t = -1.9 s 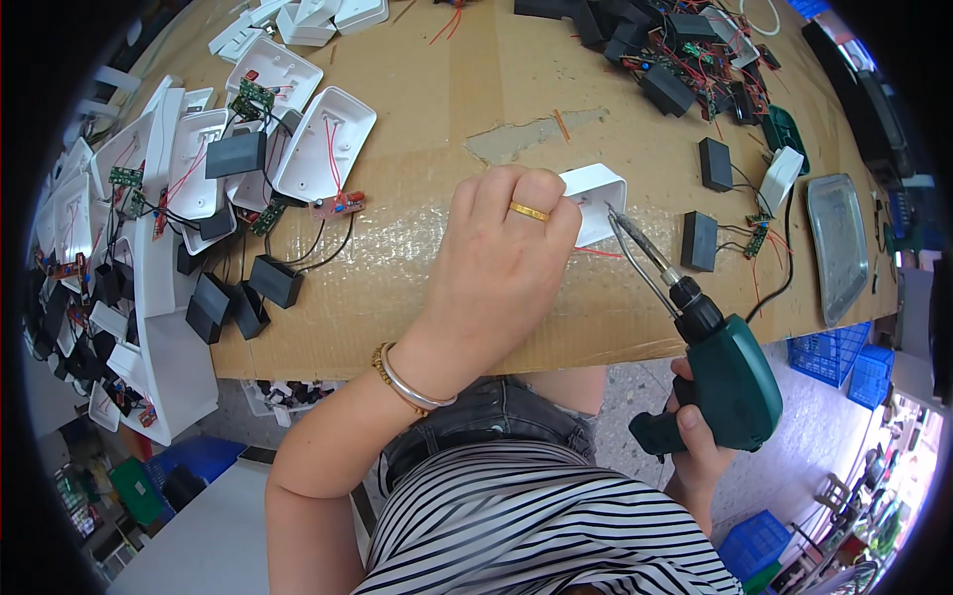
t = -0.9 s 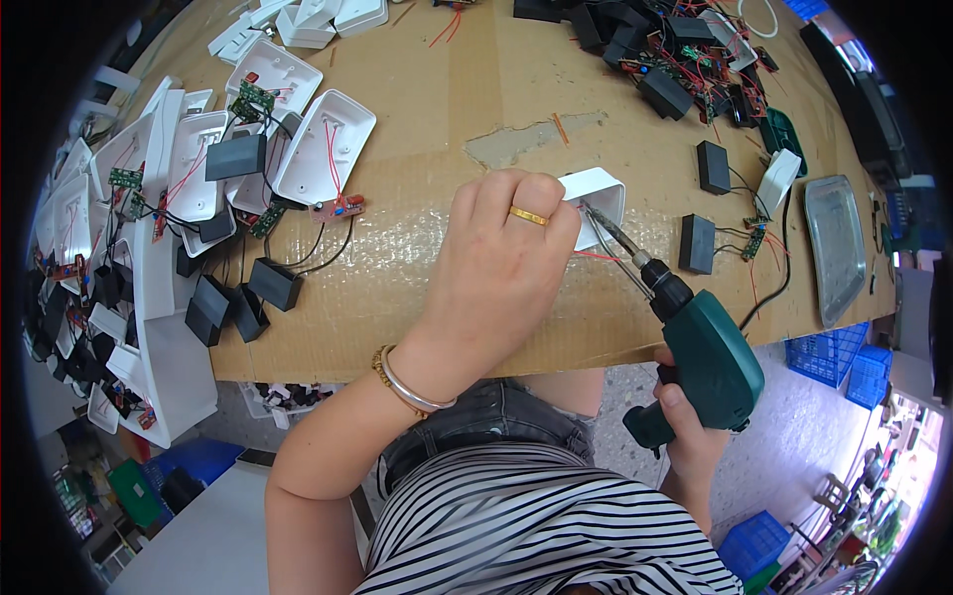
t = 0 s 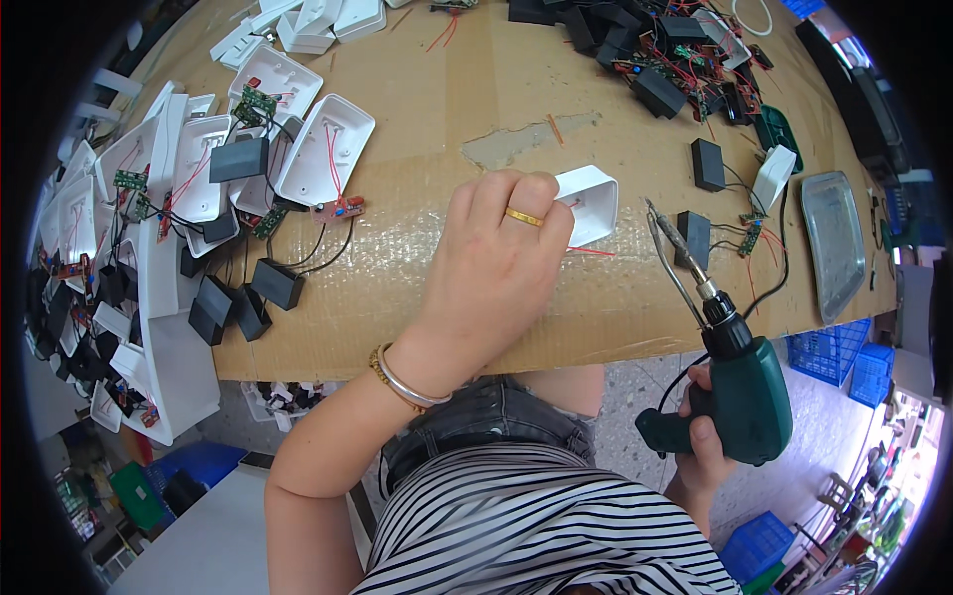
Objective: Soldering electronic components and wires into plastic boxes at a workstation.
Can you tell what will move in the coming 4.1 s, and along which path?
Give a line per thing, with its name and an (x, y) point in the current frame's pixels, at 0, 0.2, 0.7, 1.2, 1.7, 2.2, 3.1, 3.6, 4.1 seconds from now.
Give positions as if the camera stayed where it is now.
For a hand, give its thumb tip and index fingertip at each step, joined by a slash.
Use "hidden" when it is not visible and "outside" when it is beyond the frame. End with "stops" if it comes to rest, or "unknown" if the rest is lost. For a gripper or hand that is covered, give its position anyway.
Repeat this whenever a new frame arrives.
green soldering gun: (742, 387) (743, 390) (730, 388) (699, 361) (693, 343) (702, 338) (720, 371) (699, 345) (699, 343)
circuit board with red wires and black block: (587, 250) (586, 258) (579, 217) (579, 200) (578, 199) (580, 200) (578, 197) (578, 199) hidden
left hand: (554, 236)/(549, 222) (564, 256)/(572, 221) (560, 232)/(555, 218) (549, 221)/(549, 212) (551, 222)/(549, 215) (546, 228)/(553, 218) stops
right hand: (702, 421)/(705, 367) (704, 422)/(709, 369) (687, 423)/(701, 369) (656, 399)/(675, 346) (649, 385)/(673, 334) (663, 377)/(681, 339) (673, 406)/(701, 349) (657, 384)/(681, 333) (655, 382)/(674, 339)

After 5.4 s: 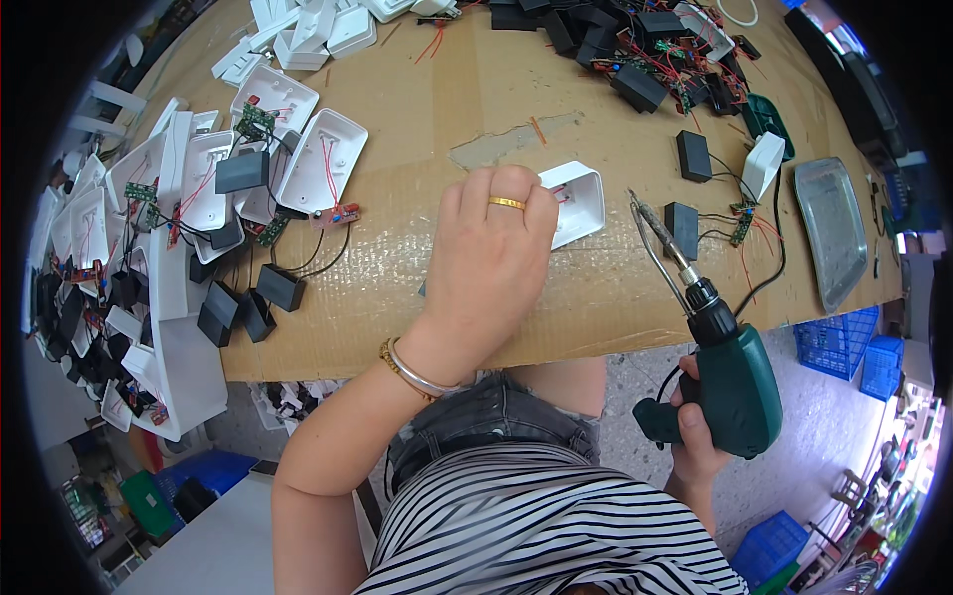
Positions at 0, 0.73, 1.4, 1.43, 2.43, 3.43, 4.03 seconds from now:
green soldering gun: (733, 378) (729, 371) (691, 356) (691, 357) hidden (727, 371) (734, 376)
left hand: (531, 222)/(531, 211) (543, 252)/(538, 223) (526, 226)/(526, 211) (527, 225)/(527, 210) (530, 226)/(530, 214) (533, 225)/(531, 208) (550, 245)/(548, 204)
right hand: (686, 409)/(702, 355) (682, 403)/(704, 348) (644, 396)/(666, 344) (644, 397)/(666, 344) unknown

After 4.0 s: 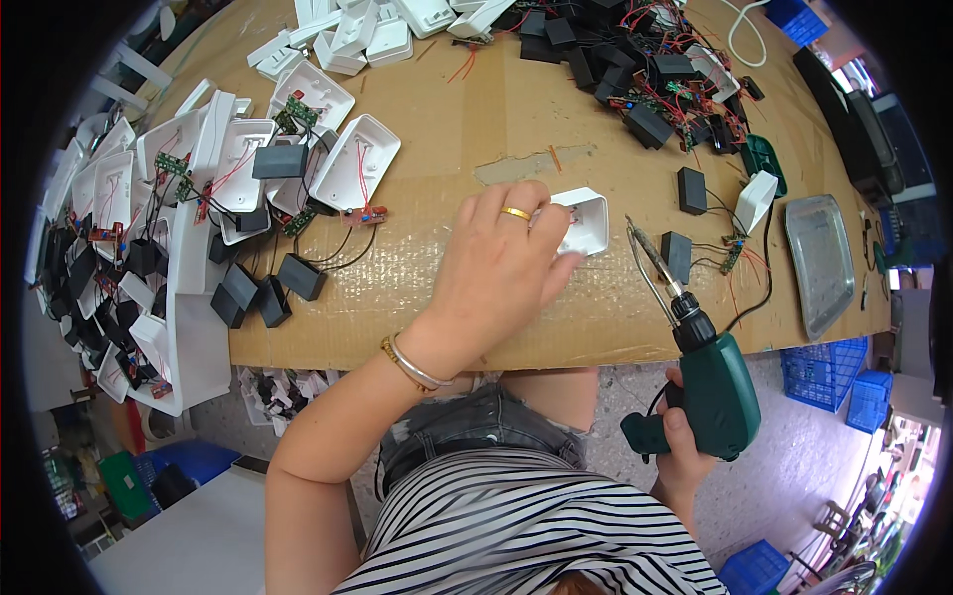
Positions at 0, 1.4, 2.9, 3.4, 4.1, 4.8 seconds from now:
green soldering gun: (715, 384) (679, 300) (703, 286) (691, 300) (723, 318) (735, 321)
white plastic box: (575, 223) (90, 348) (87, 333) hidden hidden hidden
circuit board with red wires and black block: (573, 217) (80, 379) hidden hidden hidden hidden
white plastic box: hidden hidden hidden outside (553, 225) (544, 225)
left hand: (555, 259)/(557, 222) (81, 352)/(81, 377) (376, 55)/(360, 40) outside (573, 204)/(537, 160) outside/(546, 1)
right hand: (668, 411)/(690, 364) (636, 340)/(638, 307) (674, 324)/(670, 281) (676, 346)/(652, 303) (699, 353)/(678, 307) unknown

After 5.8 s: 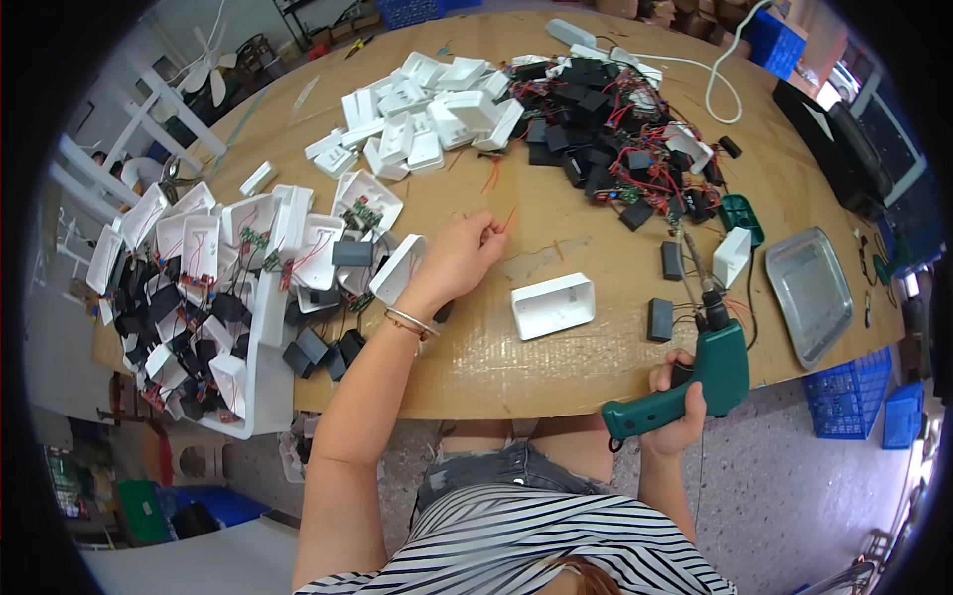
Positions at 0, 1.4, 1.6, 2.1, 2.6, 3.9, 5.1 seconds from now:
green soldering gun: (719, 364) (669, 362) (675, 367) (700, 416) (673, 413) (672, 399) (688, 401)
white plastic box: (552, 305) (552, 305) (552, 305) (567, 303) stops
circuit board with red wires and black block: (444, 308) (449, 339) (451, 336) (460, 332) (464, 326) stops
left hand: (502, 242)/(493, 237) (556, 389)/(557, 379) (559, 385)/(560, 378) (557, 327)/(551, 320) (557, 326)/(550, 326) (555, 331)/(556, 317) (557, 328)/(555, 319)
right hand: (700, 384)/(682, 353) (594, 393)/(623, 349) (597, 391)/(625, 348) (642, 438)/(659, 395) (632, 436)/(653, 406) (640, 425)/(656, 399) (652, 433)/(669, 399)

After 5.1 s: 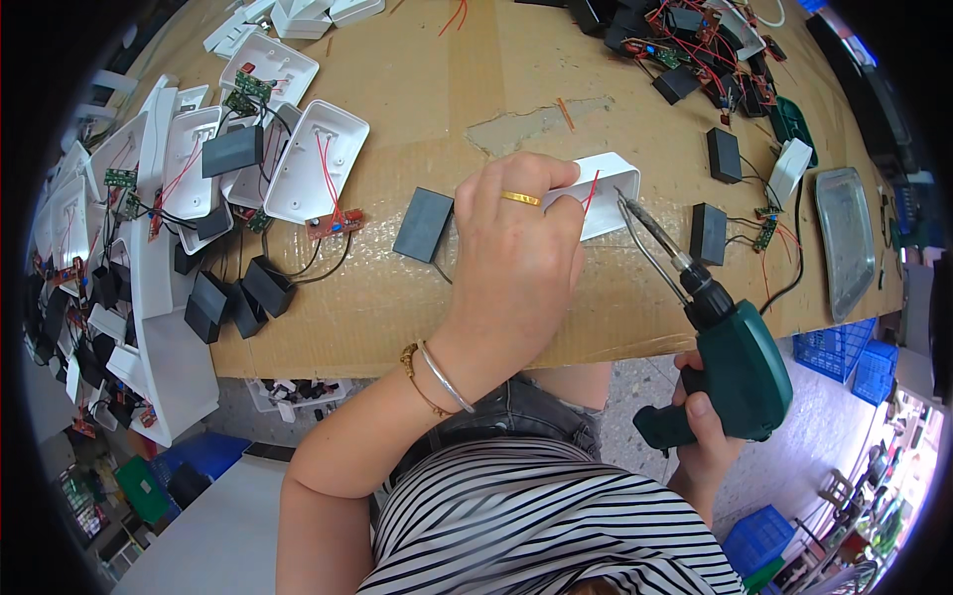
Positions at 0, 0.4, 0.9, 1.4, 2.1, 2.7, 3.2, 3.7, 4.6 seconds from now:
green soldering gun: (737, 360) (721, 349) (720, 346) (722, 345) (725, 346) (743, 376) (749, 379) (754, 382) (738, 377)
left hand: (566, 234)/(565, 219) (566, 227)/(566, 219) (566, 235)/(565, 218) (564, 236)/(564, 218) (563, 230)/(564, 221) (570, 232)/(565, 211) (589, 236)/(570, 212) (588, 257)/(578, 236) (578, 229)/(564, 207)
right hand: (691, 400)/(707, 346) (685, 383)/(697, 337) (677, 382)/(695, 337) (674, 383)/(696, 345) (676, 385)/(702, 335) (698, 408)/(715, 357) unknown

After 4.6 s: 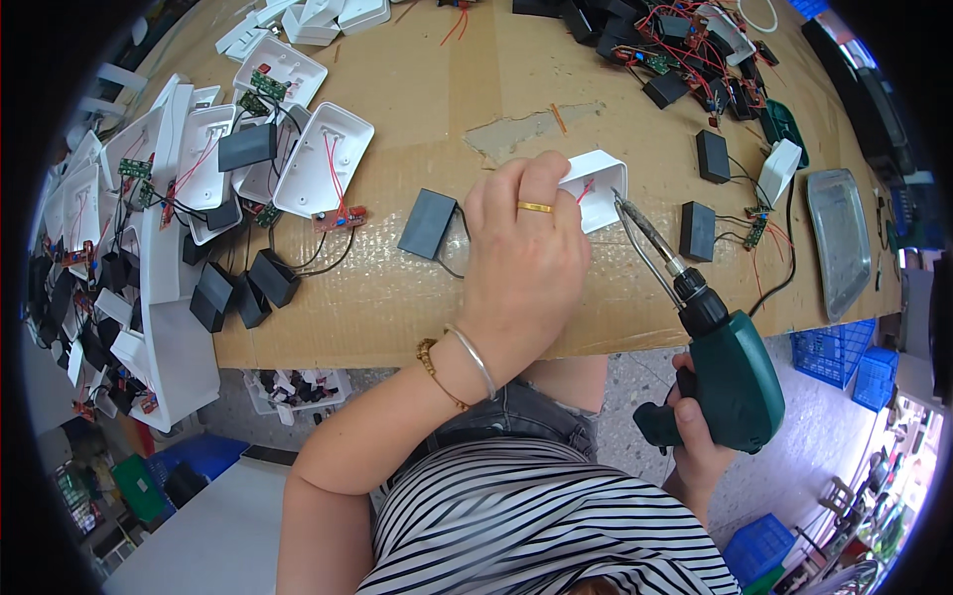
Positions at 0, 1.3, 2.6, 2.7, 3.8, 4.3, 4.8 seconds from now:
green soldering gun: (731, 370) (709, 330) (716, 325) (716, 325) (721, 324) (718, 327) (757, 366)
right hand: (682, 402)/(702, 350) (662, 367)/(688, 319) (669, 364)/(692, 323) (669, 366)/(691, 324) (674, 363)/(696, 323) (675, 363)/(698, 316) (710, 398)/(729, 343)

